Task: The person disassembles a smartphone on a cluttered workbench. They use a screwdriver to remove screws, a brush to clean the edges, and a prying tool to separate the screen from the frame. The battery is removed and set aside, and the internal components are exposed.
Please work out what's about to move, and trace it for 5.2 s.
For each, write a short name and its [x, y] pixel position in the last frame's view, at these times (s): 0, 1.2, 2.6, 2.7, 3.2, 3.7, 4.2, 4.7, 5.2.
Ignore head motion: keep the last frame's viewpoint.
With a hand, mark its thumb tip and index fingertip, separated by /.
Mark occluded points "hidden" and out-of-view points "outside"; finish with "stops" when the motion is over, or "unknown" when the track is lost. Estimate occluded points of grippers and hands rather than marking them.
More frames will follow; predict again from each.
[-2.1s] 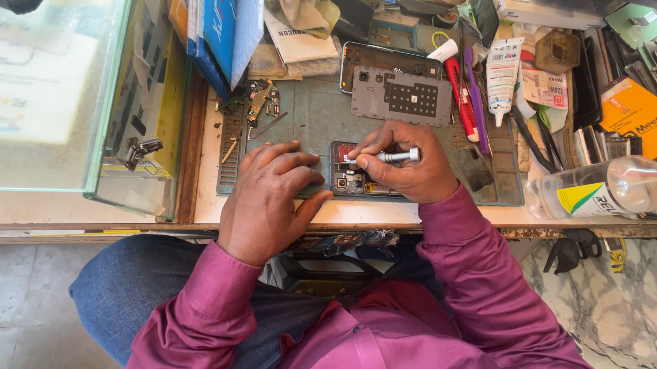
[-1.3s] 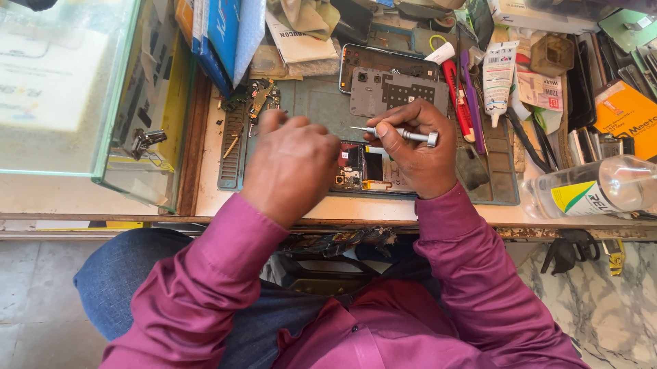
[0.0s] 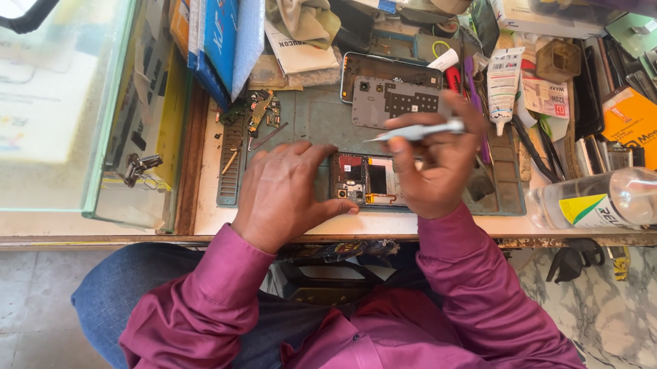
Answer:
silver precision screwdriver: [419, 131] [486, 157] [463, 134] [462, 134] [459, 136] [460, 135] [462, 138] [478, 132] [467, 135]
right hand: [398, 136]/[450, 98] [465, 160]/[516, 130] [454, 142]/[472, 99] [457, 141]/[469, 98] [467, 146]/[468, 99] [463, 144]/[474, 97] [445, 158]/[480, 109] [461, 143]/[511, 91] [451, 144]/[488, 99]

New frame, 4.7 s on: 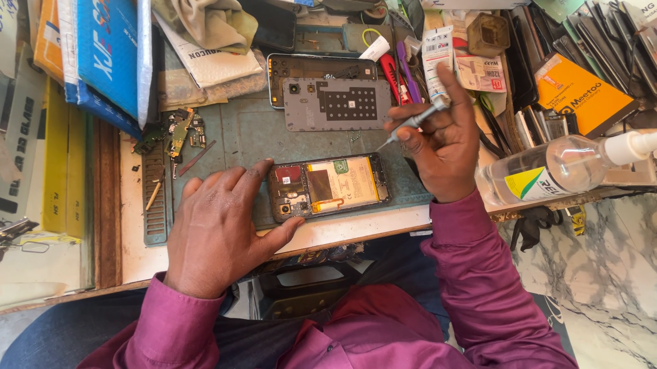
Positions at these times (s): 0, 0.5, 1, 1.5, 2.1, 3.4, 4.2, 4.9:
silver precision screwdriver: [416, 121] [405, 126] [413, 121] [404, 110] [415, 110] [424, 119] [422, 122] [402, 139]
left hand: [297, 222]/[265, 162] [295, 221]/[263, 161] [295, 220]/[263, 161] [297, 223]/[263, 163] [298, 223]/[263, 164] [296, 229]/[252, 163] stops
right hand: [401, 135]/[441, 73] [392, 138]/[420, 85] [397, 133]/[431, 81] [392, 108]/[401, 102] [402, 108]/[409, 104] [404, 126]/[448, 83] [404, 132]/[446, 88] [389, 143]/[412, 102]

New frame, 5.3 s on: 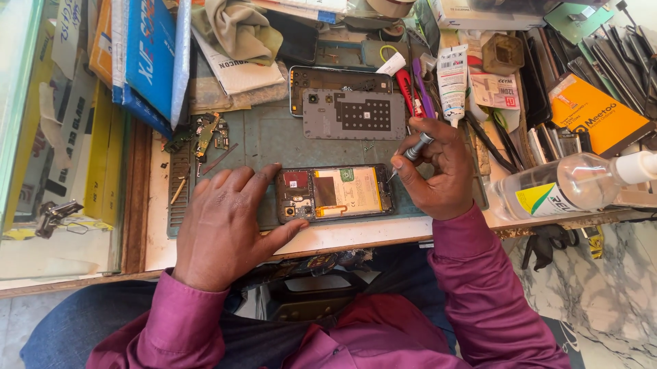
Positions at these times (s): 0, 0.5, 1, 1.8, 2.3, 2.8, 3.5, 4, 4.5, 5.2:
silver precision screwdriver: [410, 155] [407, 160] [410, 157] hidden hidden hidden [417, 144] [436, 127] [429, 122] [424, 126]
right hand: [395, 160]/[417, 122] [395, 169]/[405, 133] [419, 158]/[414, 124] unknown

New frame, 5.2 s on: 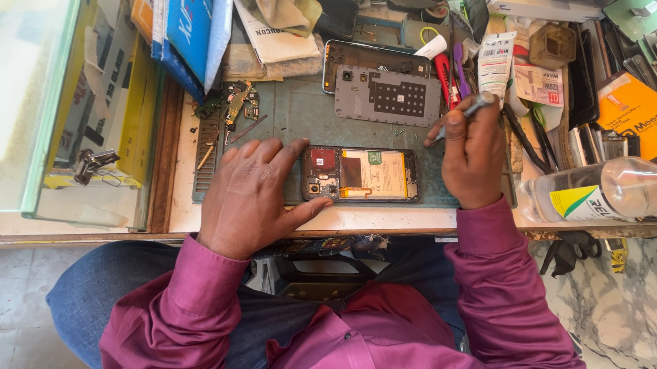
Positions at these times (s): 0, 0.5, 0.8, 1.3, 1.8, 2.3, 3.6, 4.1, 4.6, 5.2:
silver precision screwdriver: [460, 119] [472, 124] [452, 146] [443, 149] [448, 151] [443, 159] [450, 164] [450, 166] [450, 164] [463, 158]
right hand: [458, 109]/[459, 111] [466, 118]/[472, 113] [435, 155]/[462, 114] [424, 156]/[452, 114] [414, 160]/[461, 123] [427, 164]/[441, 134] [460, 163]/[465, 125] [468, 169]/[470, 122] [469, 170]/[474, 119] [445, 169]/[504, 115]

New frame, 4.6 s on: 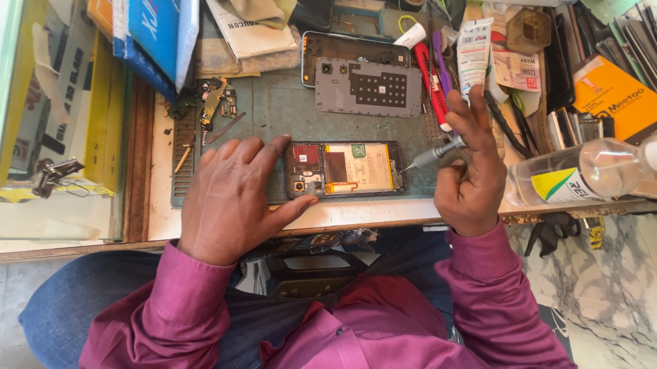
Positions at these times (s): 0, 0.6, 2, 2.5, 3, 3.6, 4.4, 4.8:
silver precision screwdriver: [433, 155] [445, 148] [437, 169] [440, 177] [436, 176] [434, 173] stops
right hand: [452, 160]/[455, 108] [428, 160]/[485, 103] [415, 179]/[453, 137] [405, 178]/[460, 153] [405, 175]/[456, 144] [423, 181]/[439, 142] [437, 174]/[445, 134] [423, 185]/[450, 130]

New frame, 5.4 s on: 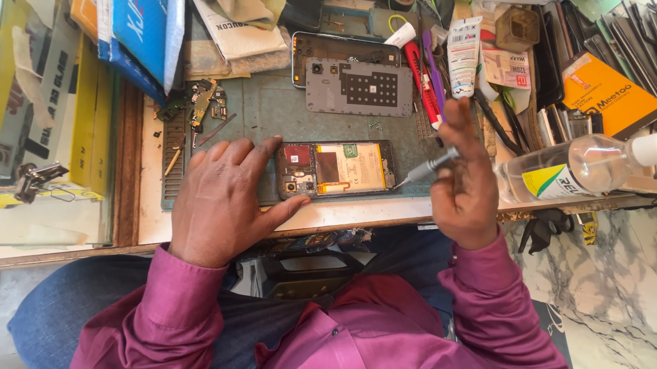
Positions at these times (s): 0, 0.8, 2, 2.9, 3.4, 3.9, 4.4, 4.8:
silver precision screwdriver: [426, 168] [428, 161] [435, 94] [424, 173] stops
right hand: [427, 171]/[445, 125] [412, 174]/[448, 113] [426, 89]/[429, 84] [405, 179]/[436, 140] [430, 175]/[430, 135] [431, 177]/[429, 132] [430, 173]/[438, 131] [433, 179]/[438, 133]

